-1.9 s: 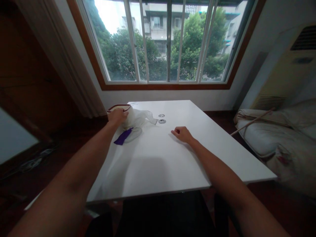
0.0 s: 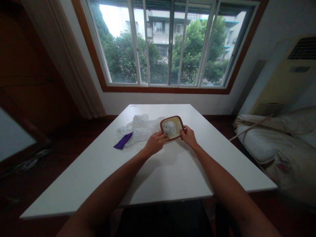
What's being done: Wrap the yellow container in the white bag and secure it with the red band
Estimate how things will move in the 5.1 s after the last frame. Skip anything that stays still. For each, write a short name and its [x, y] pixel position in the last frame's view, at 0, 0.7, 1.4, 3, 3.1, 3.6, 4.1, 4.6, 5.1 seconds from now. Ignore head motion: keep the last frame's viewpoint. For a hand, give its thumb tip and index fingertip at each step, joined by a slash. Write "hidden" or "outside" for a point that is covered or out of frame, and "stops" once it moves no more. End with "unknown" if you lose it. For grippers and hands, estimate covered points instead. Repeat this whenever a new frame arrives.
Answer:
yellow plastic container: [171, 130] [171, 131] [169, 134] [167, 133] [167, 132] [160, 132] [163, 133] stops
red square band: [172, 128] [173, 128] [173, 129] [197, 121] [199, 124] [200, 131] stops
white plastic bag: [169, 130] [171, 131] [169, 135] [167, 134] [167, 134] [163, 134] [165, 134] [166, 133] [165, 123]
left hand: [165, 140]/[169, 140] [170, 142]/[169, 129] [168, 143]/[160, 123] [166, 141]/[154, 121] [166, 141]/[154, 121] [164, 139]/[148, 122] unknown
right hand: [181, 130]/[180, 128] [183, 131]/[181, 130] [181, 127]/[181, 126] [195, 125]/[196, 126] [196, 127]/[197, 128] [196, 134]/[198, 135] [177, 135]/[177, 134] [188, 127]/[188, 129] [180, 106]/[182, 109]

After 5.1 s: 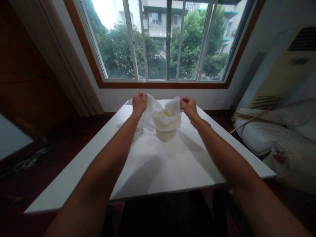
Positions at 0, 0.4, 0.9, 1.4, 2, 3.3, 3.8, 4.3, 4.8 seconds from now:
yellow plastic container: [166, 126] [166, 126] [164, 126] [161, 124] [163, 124] [160, 122] [167, 127] [165, 125] [160, 123]
white plastic bag: [165, 117] [166, 112] [178, 115] [178, 115] [177, 119] [177, 124] [178, 129] [176, 130] [177, 125]
left hand: [142, 95]/[143, 98] [173, 104]/[174, 103] [163, 128]/[151, 115] [170, 132]/[153, 117] [168, 136]/[154, 117] [162, 135]/[151, 116] [163, 138]/[160, 120] [162, 136]/[158, 118] [163, 135]/[154, 116]
right hand: [181, 99]/[182, 102] [170, 104]/[170, 104] [195, 120]/[196, 119] [166, 126]/[170, 119] [198, 119]/[199, 114] [200, 124]/[201, 118] [171, 139]/[177, 114] [173, 134]/[174, 124] [181, 125]/[181, 127]

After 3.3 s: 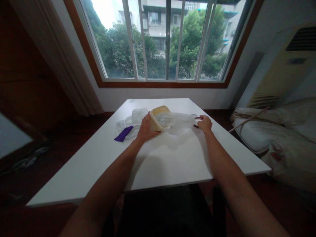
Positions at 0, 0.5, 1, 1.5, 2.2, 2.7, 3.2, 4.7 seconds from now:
yellow plastic container: [159, 118] [166, 123] [164, 122] [159, 120] [148, 118] [145, 115] stops
white plastic bag: [175, 122] [177, 126] [174, 127] [176, 122] [181, 120] [175, 128] [169, 129] [170, 130]
left hand: [161, 132]/[150, 113] [162, 134]/[159, 116] [161, 133]/[157, 115] [162, 132]/[153, 113] [155, 124]/[137, 112] [150, 119]/[136, 110] [162, 131]/[166, 129] [164, 128]/[163, 119]
right hand: [199, 121]/[199, 116] [170, 135]/[175, 111] [172, 130]/[172, 121] [179, 122]/[180, 124] [191, 114]/[188, 114] [176, 120]/[176, 124] [168, 132]/[167, 123] [178, 124]/[183, 126]

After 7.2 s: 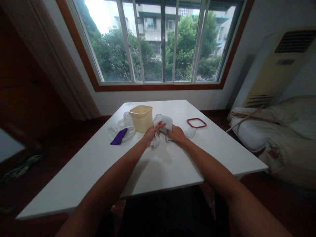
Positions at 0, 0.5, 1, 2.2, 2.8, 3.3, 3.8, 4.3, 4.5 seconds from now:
white plastic bag: [163, 126] [159, 130] [163, 130] [165, 135] [165, 133] [165, 133] [163, 132] stops
left hand: [161, 124]/[163, 122] [169, 135]/[168, 131] [164, 139]/[161, 138] [162, 135]/[164, 131] [163, 135]/[168, 130] [164, 134]/[164, 135] [166, 133]/[161, 136] [165, 132]/[166, 132] [164, 131]/[166, 131]
right hand: [168, 131]/[170, 128] [166, 140]/[161, 138] [169, 140]/[168, 138] [165, 127]/[166, 132] [165, 130]/[167, 134] [167, 138]/[168, 136] [166, 133]/[167, 133] stops

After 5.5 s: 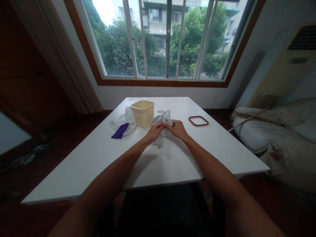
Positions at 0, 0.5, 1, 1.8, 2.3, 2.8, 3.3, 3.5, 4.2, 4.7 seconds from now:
white plastic bag: [163, 124] [166, 126] [166, 126] [166, 126] [164, 127] [165, 126] [166, 124] [165, 124] [171, 122] [196, 106]
left hand: [166, 125]/[167, 126] [163, 125]/[164, 126] [162, 124]/[162, 127] [160, 125]/[161, 127] [163, 123]/[162, 125] [162, 125]/[161, 123] [157, 124]/[155, 129] [159, 125]/[160, 128] [170, 139]/[174, 132] [149, 116]/[147, 106]
right hand: [164, 124]/[168, 129] [172, 125]/[173, 116] [176, 119]/[174, 120] [185, 116]/[185, 115] [166, 128]/[166, 125] [172, 123]/[172, 125] [177, 123]/[178, 126] [172, 122]/[173, 130] [174, 119]/[174, 126] [195, 107]/[196, 110]

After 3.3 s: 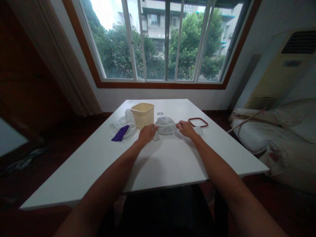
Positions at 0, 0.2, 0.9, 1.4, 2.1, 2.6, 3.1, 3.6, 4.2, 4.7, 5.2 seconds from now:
yellow plastic container: [143, 116] [143, 116] [143, 116] [143, 116] [148, 116] [163, 121] [166, 119] stops
white plastic bag: [166, 126] [165, 126] [171, 124] [196, 108] [196, 117] stops
purple cloth: [120, 134] [120, 134] [120, 134] [120, 134] [120, 134] [120, 134] [120, 134] [129, 128] [140, 120] [164, 136] [168, 134]
left hand: [158, 126]/[156, 131] [160, 127]/[160, 130] [171, 141]/[174, 134] [149, 118]/[148, 108] [147, 118]/[148, 112] [159, 123]/[157, 115] [163, 133]/[159, 123] [132, 126]/[129, 126] [140, 122]/[138, 123] [164, 131]/[164, 131] [167, 135]/[165, 137]
right hand: [177, 125]/[178, 128] [172, 124]/[173, 132] [174, 121]/[174, 127] [194, 109]/[196, 112] [179, 119]/[180, 115] [171, 124]/[175, 115] [173, 124]/[176, 122] [172, 127]/[176, 129] [170, 129]/[173, 132] [167, 132]/[167, 132] [168, 128]/[169, 129]

